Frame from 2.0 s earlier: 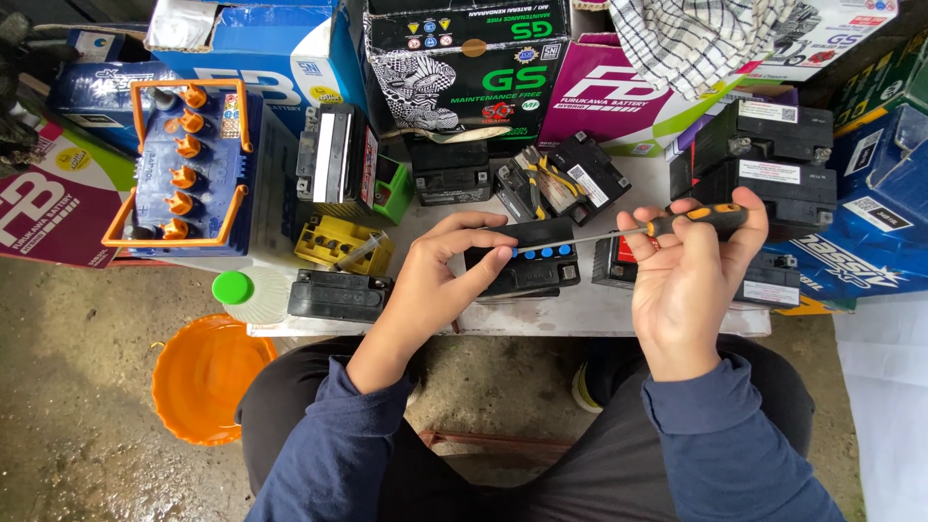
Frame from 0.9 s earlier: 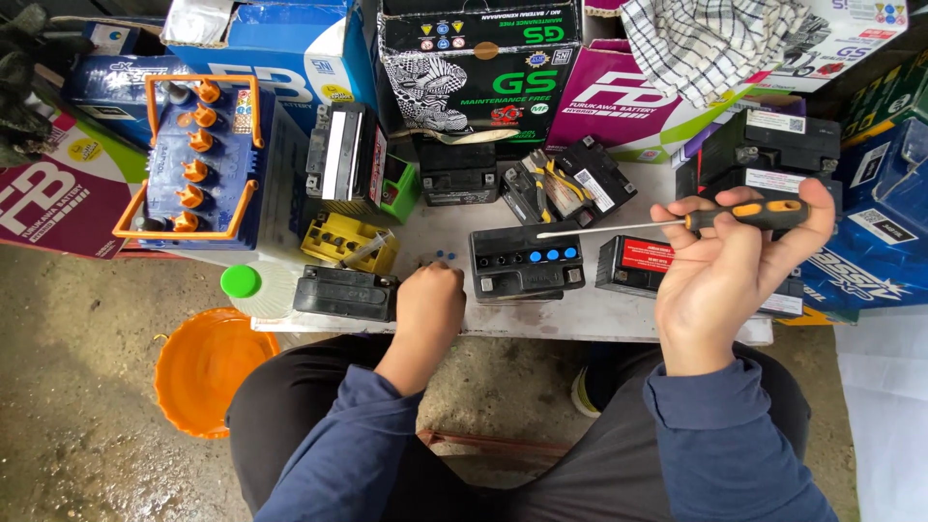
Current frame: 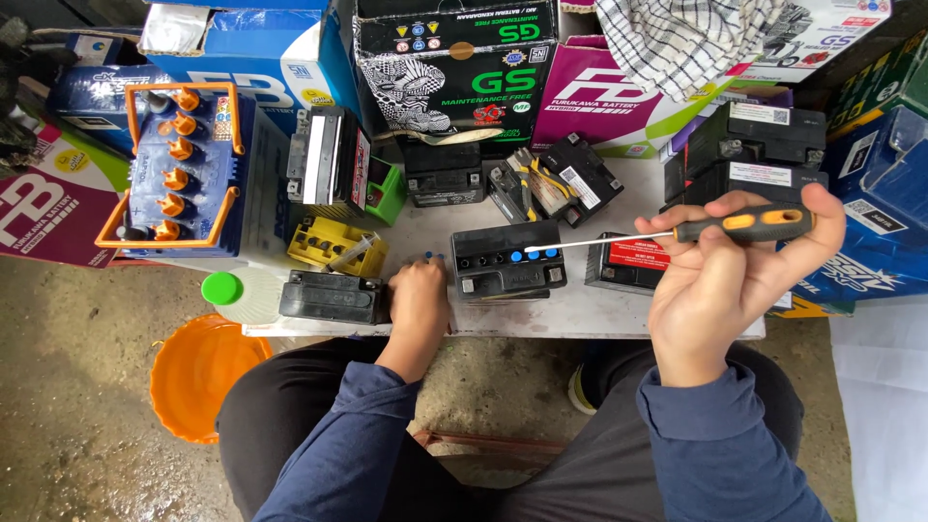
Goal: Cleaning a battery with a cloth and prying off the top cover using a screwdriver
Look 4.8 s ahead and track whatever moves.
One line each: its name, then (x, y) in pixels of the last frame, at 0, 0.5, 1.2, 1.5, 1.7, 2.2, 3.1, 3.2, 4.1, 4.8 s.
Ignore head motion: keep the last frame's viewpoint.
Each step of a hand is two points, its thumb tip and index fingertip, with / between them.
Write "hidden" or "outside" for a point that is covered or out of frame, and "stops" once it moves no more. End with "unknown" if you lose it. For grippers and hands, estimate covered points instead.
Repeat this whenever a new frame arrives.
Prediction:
left hand: (430, 306)/(437, 283) (435, 253)/(448, 236) (499, 255)/(507, 245) (498, 258)/(504, 250) (499, 258)/(508, 249) (503, 260)/(508, 251) (508, 264)/(511, 254) (495, 255)/(497, 244) (433, 283)/(447, 280) (438, 281)/(444, 277)
right hand: (712, 232)/(800, 195) (704, 247)/(795, 202) (701, 243)/(793, 196) (699, 232)/(779, 183) (696, 232)/(775, 183) (698, 229)/(777, 182) (698, 229)/(768, 184) (700, 228)/(766, 185) (700, 229)/(775, 182) (713, 230)/(787, 184)

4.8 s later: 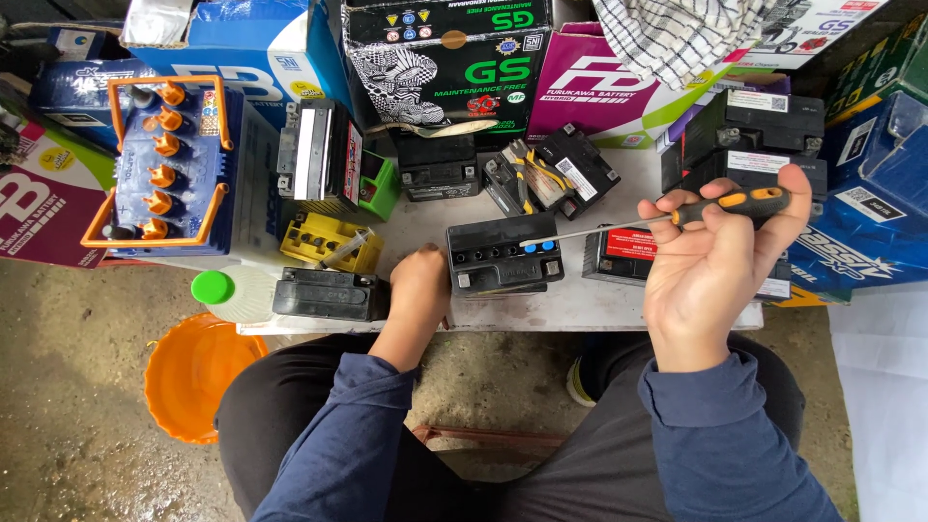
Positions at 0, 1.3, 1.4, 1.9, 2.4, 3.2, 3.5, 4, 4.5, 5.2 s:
screwdriver with black and orange handle: (674, 216) (675, 242) (681, 235) (686, 226) (678, 223) (659, 213) (664, 211) (664, 211) (668, 214) (671, 217)
small blue battery cap: (531, 248) (531, 248) (531, 248) (531, 248) (530, 245) (484, 229) (470, 223) (449, 273) (449, 273) hidden
left hand: (435, 275)/(441, 272) (510, 251)/(521, 240) (513, 253)/(522, 243) (516, 256)/(525, 246) (517, 255)/(525, 244) (511, 250)/(513, 246) (471, 231)/(471, 224) (424, 253)/(434, 225) (425, 286)/(440, 268) (439, 283)/(446, 270)
right hand: (712, 219)/(787, 171) (719, 234)/(820, 209) (720, 236)/(824, 200) (719, 229)/(803, 183) (710, 222)/(777, 182) (697, 209)/(758, 164) (703, 207)/(759, 168) (702, 211)/(768, 164) (703, 214)/(769, 169) (709, 215)/(774, 169)

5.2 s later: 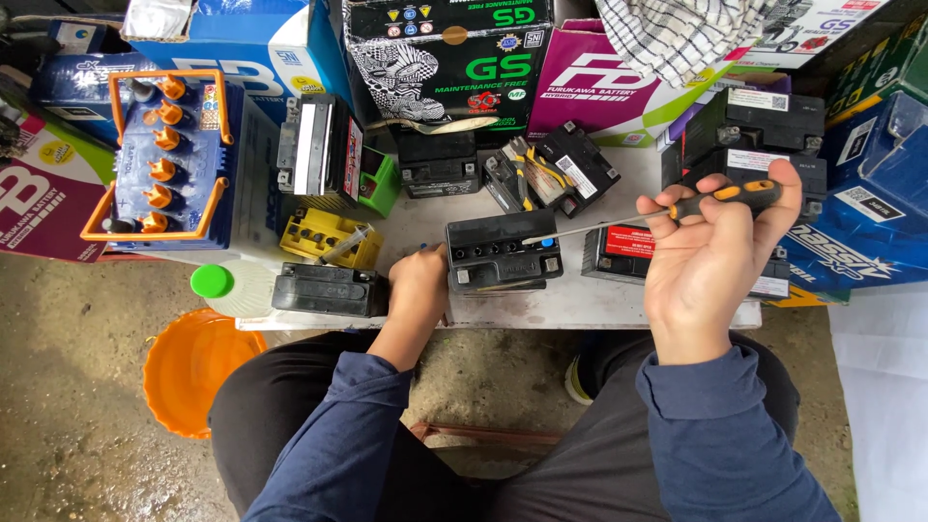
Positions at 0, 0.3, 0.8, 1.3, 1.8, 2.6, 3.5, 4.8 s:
screwdriver with black and orange handle: (670, 212) (675, 213) (716, 222) (686, 259) (658, 265) (704, 223) (680, 213) (656, 202)
left hand: (438, 279)/(445, 265) (432, 243)/(451, 220) (483, 234)/(492, 212) (524, 259)/(528, 237) (525, 258)/(542, 238) (525, 258)/(537, 240) (520, 252)/(522, 248) (429, 300)/(438, 275)
right hand: (708, 210)/(773, 164) (712, 210)/(779, 163) (762, 226)/(893, 181) (731, 260)/(888, 256) (673, 273)/(783, 271) (739, 231)/(847, 181) (720, 211)/(793, 165) (691, 202)/(762, 153)

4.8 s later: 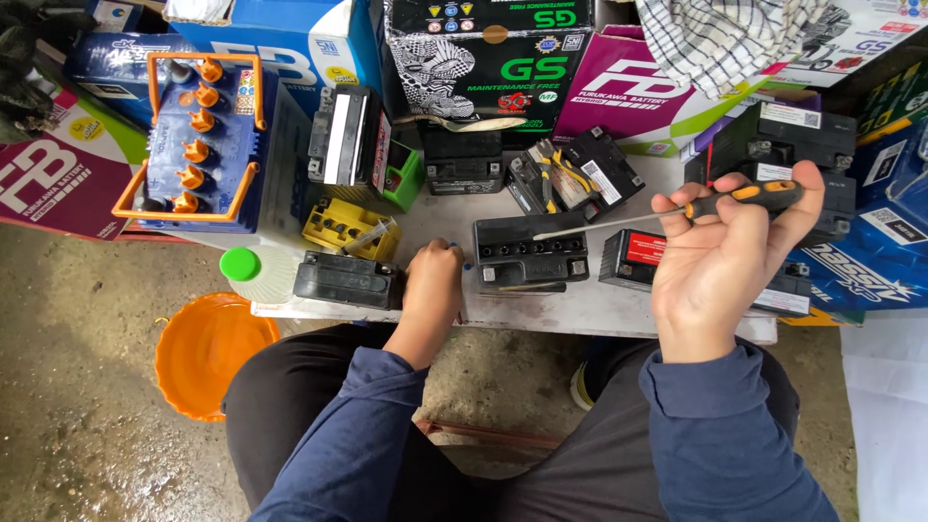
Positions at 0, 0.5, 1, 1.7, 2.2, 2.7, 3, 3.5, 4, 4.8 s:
screwdriver with black and orange handle: (687, 209) (706, 209) (725, 172) (642, 182) (622, 187) (622, 176) (615, 175) (600, 169) (607, 173) (607, 173)
white checkered cloth: (721, 41) (721, 41) (721, 41) (721, 41) (721, 41) (721, 41) (721, 41) (721, 41) (721, 41) (533, 252)
left hand: (444, 296)/(455, 271) (446, 277)/(459, 266) (442, 277)/(455, 270) (460, 261)/(467, 248) (459, 255)/(476, 218) (461, 259)/(481, 221) (462, 262)/(484, 222) (463, 273)/(492, 215) (507, 323)/(481, 197) (513, 312)/(494, 246)
right hand: (724, 211)/(798, 166) (749, 212)/(822, 172) (748, 182)/(806, 180) (649, 199)/(688, 190) (635, 212)/(643, 190) (640, 196)/(635, 177) (636, 192)/(634, 163) (613, 177)/(614, 150) (668, 92)/outside (596, 284)/(536, 258)

